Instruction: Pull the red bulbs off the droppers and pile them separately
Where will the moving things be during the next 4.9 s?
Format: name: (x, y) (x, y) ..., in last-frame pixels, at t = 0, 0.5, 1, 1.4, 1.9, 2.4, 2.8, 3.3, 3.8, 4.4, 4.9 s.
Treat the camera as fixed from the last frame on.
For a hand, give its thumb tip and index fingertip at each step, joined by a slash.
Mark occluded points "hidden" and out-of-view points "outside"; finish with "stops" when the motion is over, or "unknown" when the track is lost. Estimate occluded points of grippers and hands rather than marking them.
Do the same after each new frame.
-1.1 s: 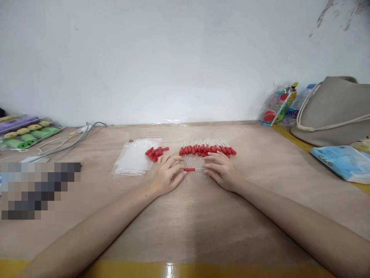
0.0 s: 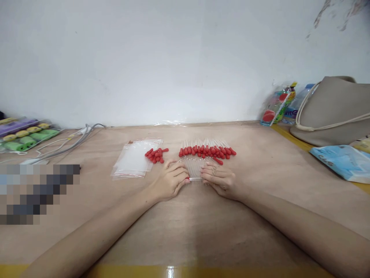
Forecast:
red dropper bulb: (188, 178) (151, 142) hidden hidden hidden hidden hidden hidden hidden hidden hidden
clear dropper tube: (196, 179) (208, 160) (211, 162) hidden hidden hidden hidden hidden hidden hidden hidden
red dropper bulb: hidden hidden hidden hidden hidden hidden hidden hidden hidden (201, 147) (187, 174)
left hand: (189, 180)/(190, 181) (152, 144)/(155, 142) (170, 152)/(167, 149) (192, 183)/(188, 161) (192, 185)/(189, 169) (189, 186)/(189, 170) (192, 183)/(192, 175) (220, 185)/(218, 171) (217, 181)/(215, 171) (203, 146)/(199, 147) (183, 177)/(183, 174)
right hand: (208, 182)/(198, 179) (217, 166)/(212, 160) (214, 169)/(210, 166) (210, 169)/(214, 165) (216, 176)/(225, 169) (216, 186)/(218, 169) (211, 173)/(217, 170) (221, 160)/(223, 166) (223, 161)/(227, 165) (219, 169)/(225, 175) (211, 171)/(210, 156)

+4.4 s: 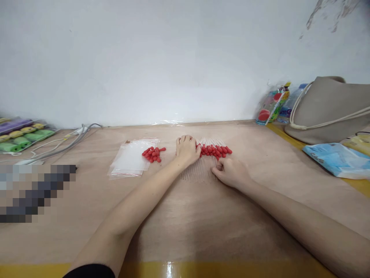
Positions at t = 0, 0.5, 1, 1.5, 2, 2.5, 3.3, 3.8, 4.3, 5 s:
red dropper bulb: (198, 146) (184, 173) (187, 179) (190, 182) (188, 186) (173, 167) (140, 149) hidden hidden hidden
clear dropper tube: hidden (199, 169) (196, 179) (195, 183) (195, 186) (208, 160) (207, 170) hidden hidden hidden
red dropper bulb: hidden hidden hidden hidden hidden hidden hidden (177, 151) (175, 148) (189, 178)
clear dropper tube: hidden hidden hidden hidden hidden hidden hidden hidden (181, 139) (199, 178)
left hand: (199, 145)/(196, 146) (180, 176)/(180, 173) (190, 185)/(192, 177) (190, 185)/(191, 184) (189, 187)/(190, 187) (171, 169)/(176, 165) (145, 148)/(142, 147) (176, 152)/(171, 151) (172, 152)/(171, 151) (181, 181)/(187, 176)
right hand: (215, 168)/(221, 173) (207, 169)/(206, 155) (199, 181)/(195, 178) (199, 185)/(196, 184) (203, 189)/(196, 185) (217, 165)/(212, 160) (206, 173)/(208, 169) (208, 170)/(210, 168) (212, 166)/(210, 163) (203, 180)/(199, 175)

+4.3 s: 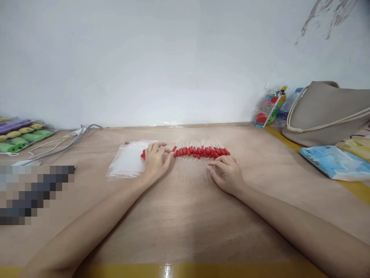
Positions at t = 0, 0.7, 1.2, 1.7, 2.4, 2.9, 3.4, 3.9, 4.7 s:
red dropper bulb: (174, 149) (188, 179) (188, 184) (187, 186) (166, 160) hidden hidden hidden hidden
clear dropper tube: (180, 141) (197, 179) (193, 184) (193, 186) (209, 167) (210, 162) hidden hidden hidden
red dropper bulb: hidden hidden hidden hidden (176, 154) (176, 154) (178, 154) (173, 151) (186, 179)
clear dropper tube: hidden hidden hidden hidden hidden hidden hidden (178, 144) (197, 179)
left hand: (171, 153)/(170, 152) (179, 183)/(185, 177) (189, 186)/(192, 184) (186, 188)/(188, 189) (164, 162)/(169, 158) (161, 153)/(165, 154) (184, 155)/(178, 152) (176, 150)/(173, 153) (184, 185)/(186, 172)
right hand: (211, 167)/(209, 164) (201, 181)/(197, 177) (198, 186)/(195, 185) (201, 188)/(196, 185) (212, 170)/(208, 166) (214, 165)/(212, 165) (206, 170)/(207, 167) (207, 168)/(208, 164) (202, 180)/(196, 176)

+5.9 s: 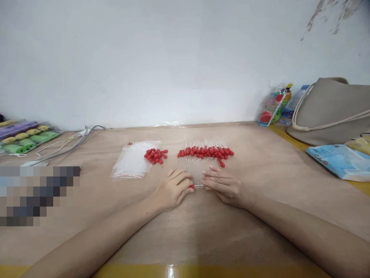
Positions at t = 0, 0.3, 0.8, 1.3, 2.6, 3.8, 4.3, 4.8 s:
red dropper bulb: (191, 187) (176, 165) (163, 145) hidden hidden hidden hidden hidden
clear dropper tube: (199, 186) (215, 169) (216, 160) (213, 168) hidden hidden hidden hidden
red dropper bulb: hidden (179, 155) (179, 155) (179, 155) (187, 176) (193, 185) (174, 165) (159, 147)
clear dropper tube: hidden hidden hidden hidden (201, 174) (199, 184) (212, 171) (213, 160)
left hand: (193, 189)/(193, 187) (173, 170)/(179, 165) (162, 148)/(165, 147) (169, 149)/(170, 150) (180, 181)/(184, 179) (193, 186)/(195, 187) (172, 168)/(176, 165) (161, 148)/(163, 152)
right hand: (210, 189)/(201, 184) (219, 172)/(213, 166) (223, 163)/(220, 163) (216, 168)/(215, 167) (208, 179)/(204, 161) (206, 186)/(198, 183) (217, 174)/(213, 171) (220, 168)/(213, 160)

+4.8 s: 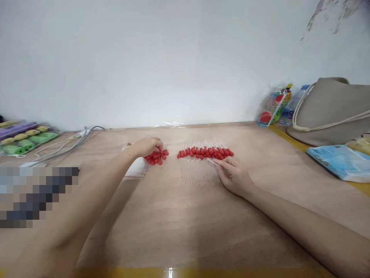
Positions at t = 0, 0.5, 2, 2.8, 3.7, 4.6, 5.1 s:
red dropper bulb: (179, 155) (179, 155) (184, 170) (195, 180) (194, 184) (154, 143) (152, 151)
clear dropper tube: hidden hidden (199, 168) (199, 181) (200, 184) (212, 166) hidden
left hand: (161, 149)/(162, 153) (176, 151)/(174, 151) (179, 171)/(179, 175) (196, 183)/(198, 178) (195, 184)/(194, 184) (152, 147)/(151, 141) (160, 149)/(156, 150)
right hand: (220, 168)/(212, 161) (220, 165)/(216, 163) (209, 175)/(210, 157) (204, 181)/(201, 180) (207, 188)/(201, 185) (216, 169)/(213, 168) (208, 179)/(210, 170)

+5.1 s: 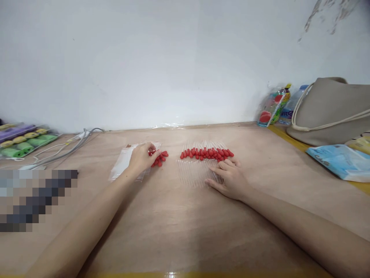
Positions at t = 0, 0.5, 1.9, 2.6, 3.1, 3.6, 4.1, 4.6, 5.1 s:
red dropper bulb: (182, 156) (183, 155) (191, 180) (192, 184) (176, 177) (138, 145) (141, 145) (142, 155) (142, 155)
clear dropper tube: hidden hidden (197, 180) (196, 184) (212, 175) (211, 163) (208, 171) hidden hidden
dropper with red bulb: hidden hidden (185, 151) (185, 151) (185, 151) (185, 151) (185, 151) (185, 150) (185, 140)
left hand: (160, 151)/(155, 151) (185, 158)/(179, 157) (191, 183)/(194, 179) (191, 185)/(192, 184) (179, 179)/(182, 178) (144, 150)/(141, 144) (144, 146)/(144, 144) (186, 153)/(180, 154) (179, 152)/(178, 150)
right hand: (208, 180)/(210, 171) (216, 173)/(214, 170) (200, 182)/(197, 180) (203, 187)/(197, 184) (215, 177)/(207, 174) (216, 167)/(210, 163) (209, 171)/(208, 171) (205, 176)/(209, 170) (210, 170)/(210, 158)

